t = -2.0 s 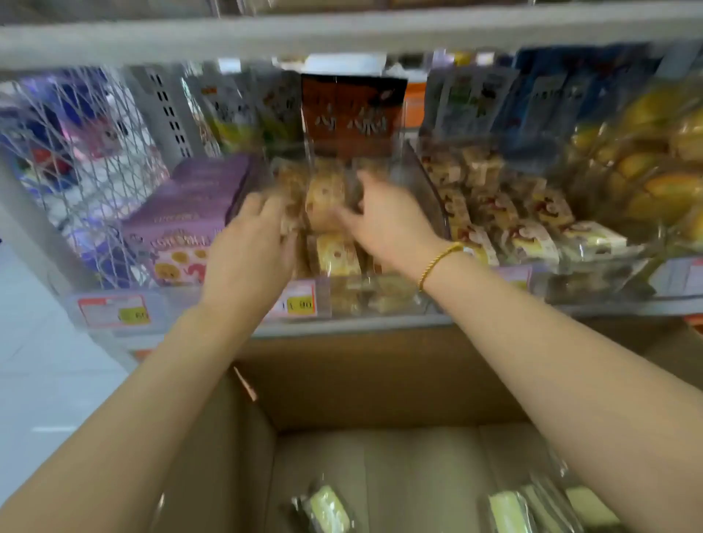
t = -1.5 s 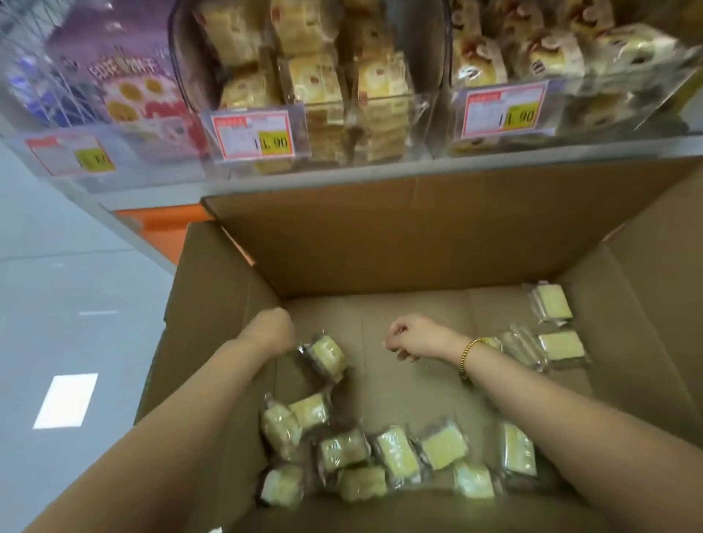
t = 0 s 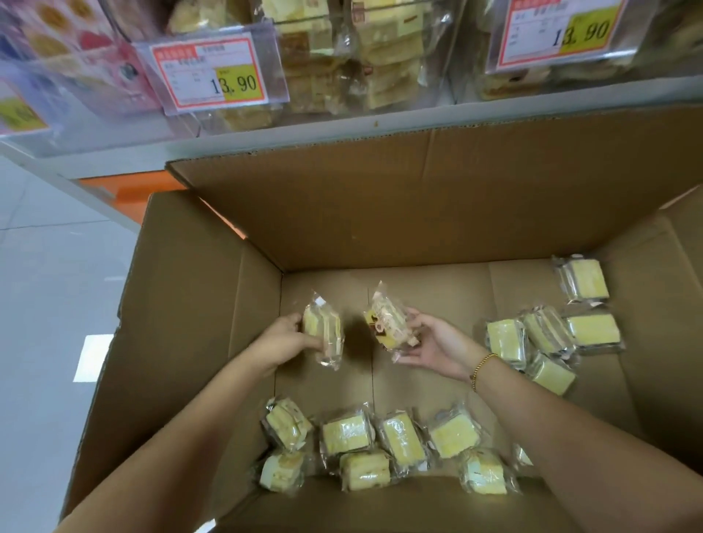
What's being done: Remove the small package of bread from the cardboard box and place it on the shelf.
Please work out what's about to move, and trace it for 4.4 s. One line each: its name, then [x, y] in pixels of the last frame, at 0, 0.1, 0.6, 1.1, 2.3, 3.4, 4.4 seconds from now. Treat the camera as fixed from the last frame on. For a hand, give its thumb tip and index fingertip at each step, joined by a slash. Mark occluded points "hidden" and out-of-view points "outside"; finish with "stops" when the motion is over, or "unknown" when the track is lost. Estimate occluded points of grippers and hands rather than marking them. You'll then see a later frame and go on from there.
small wrapped bread with brown label: [388, 320] [384, 294] [367, 183] [585, 11] outside outside outside
small wrapped bread with brown label: [324, 330] [331, 307] [305, 217] [373, 127] outside outside outside
left hand: [330, 350]/[320, 327] [332, 324]/[330, 297] [299, 234]/[332, 208] [385, 161]/[403, 130] outside outside [549, 238]/[499, 244]
right hand: [401, 327]/[389, 308] [399, 306]/[383, 288] [376, 223]/[363, 181] [635, 50]/[533, 60] outside outside outside

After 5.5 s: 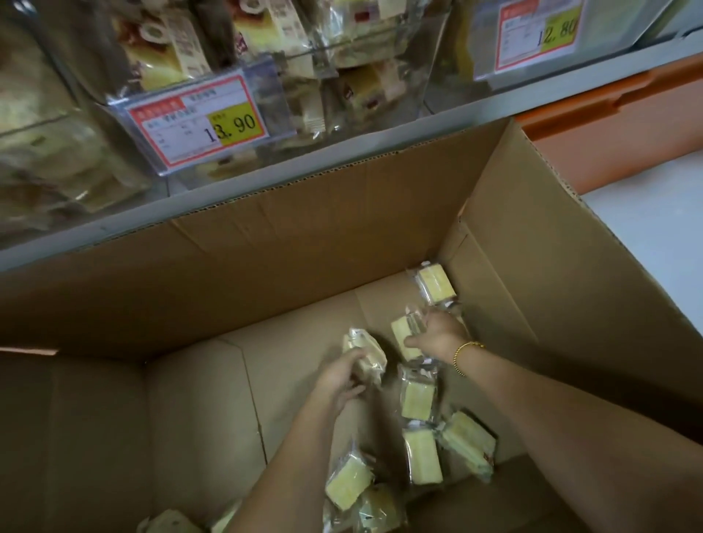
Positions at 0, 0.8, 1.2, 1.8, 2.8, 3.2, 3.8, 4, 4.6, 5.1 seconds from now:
small wrapped bread with brown label: [365, 354] [188, 362] [215, 342] outside outside outside outside outside outside outside
small wrapped bread with brown label: [409, 335] [290, 349] [383, 371] hidden outside outside outside outside outside outside
left hand: [370, 353]/[364, 357] [202, 326]/[251, 272] [237, 404]/[282, 237] [76, 195]/[103, 132] outside outside outside outside outside [280, 181]/[265, 224]
right hand: [404, 342]/[418, 331] [305, 325]/[285, 299] [350, 317]/[345, 261] [487, 157]/[428, 122] outside outside outside outside outside [367, 182]/[395, 177]

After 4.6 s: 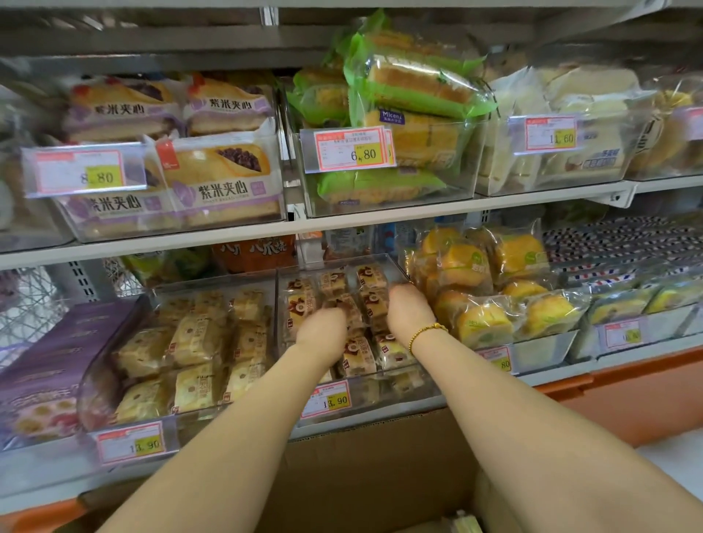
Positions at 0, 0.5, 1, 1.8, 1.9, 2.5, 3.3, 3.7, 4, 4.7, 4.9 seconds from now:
small wrapped bread with brown label: outside outside outside outside outside [389, 490] outside [394, 482] [403, 383] [364, 350] [357, 353]
small wrapped bread with brown label: outside outside outside outside outside [335, 504] outside [255, 500] [289, 370] [311, 346] [314, 352]
left hand: [329, 328]/[340, 320] [356, 438]/[346, 462] outside outside outside [331, 530]/[353, 483] outside/[278, 515] [266, 524]/[237, 469] [291, 377]/[265, 351] [330, 336]/[313, 308] [330, 379]/[319, 307]
right hand: [399, 307]/[392, 303] [400, 444]/[416, 441] outside outside outside [406, 503]/[384, 477] outside/[376, 517] [411, 478]/[399, 469] [415, 361]/[418, 363] [370, 336]/[389, 313] [360, 351]/[348, 319]

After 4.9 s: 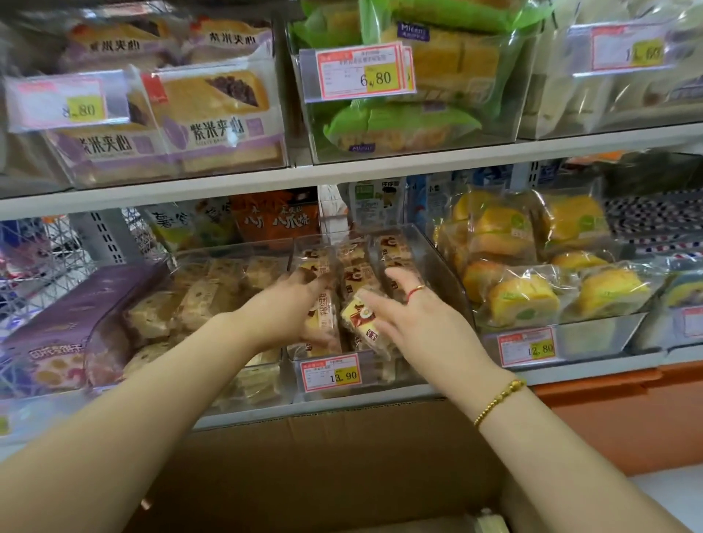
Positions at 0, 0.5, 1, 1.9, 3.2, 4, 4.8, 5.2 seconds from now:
small wrapped bread with brown label: outside outside outside outside outside outside outside [394, 518]
small wrapped bread with brown label: outside outside outside outside outside outside outside [341, 523]
left hand: [338, 350]/[331, 274] [331, 349]/[333, 283] [347, 335]/[327, 275] [357, 293]/[325, 278] outside outside outside outside/[367, 525]
right hand: [371, 319]/[358, 284] [373, 327]/[357, 285] [351, 331]/[351, 285] [337, 345]/[339, 317] outside outside outside outside/[403, 500]

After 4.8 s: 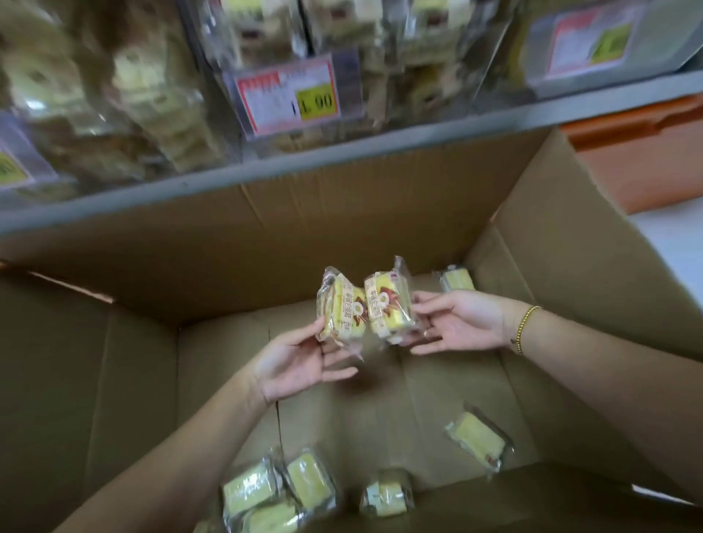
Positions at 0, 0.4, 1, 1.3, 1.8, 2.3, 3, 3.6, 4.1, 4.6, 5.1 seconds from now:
small wrapped bread with brown label: [390, 302] [405, 252] [561, 223] outside outside outside outside outside outside stops
small wrapped bread with brown label: [342, 309] [333, 273] [385, 174] [309, 94] [214, 66] [249, 99] outside outside [172, 102] outside outside
left hand: [334, 324]/[358, 321] [323, 300]/[360, 275] [363, 195]/[403, 205] [277, 141]/[340, 143] [187, 120]/[281, 125] [234, 127]/[305, 153] outside/[387, 39] outside/[279, 43] outside/[209, 121] outside [181, 6]/outside
right hand: [412, 310]/[397, 304] [422, 275]/[400, 248] [542, 215]/[549, 168] [629, 5]/outside outside outside outside outside [240, 24]/outside outside outside

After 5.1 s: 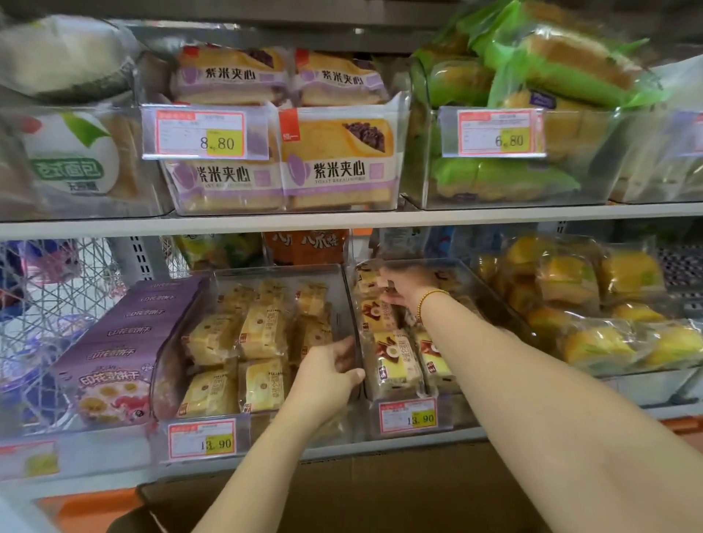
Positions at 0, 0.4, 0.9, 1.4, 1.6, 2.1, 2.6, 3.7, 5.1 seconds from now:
small wrapped yellow bread: hidden hidden outside outside outside outside outside outside [374, 525]
left hand: [359, 371]/[348, 330] [360, 363]/[352, 331] [440, 500]/[432, 510] outside outside outside outside outside [348, 504]/[344, 464]
right hand: [380, 269]/[382, 275] [371, 275]/[379, 264] outside outside outside outside outside outside outside/[517, 521]

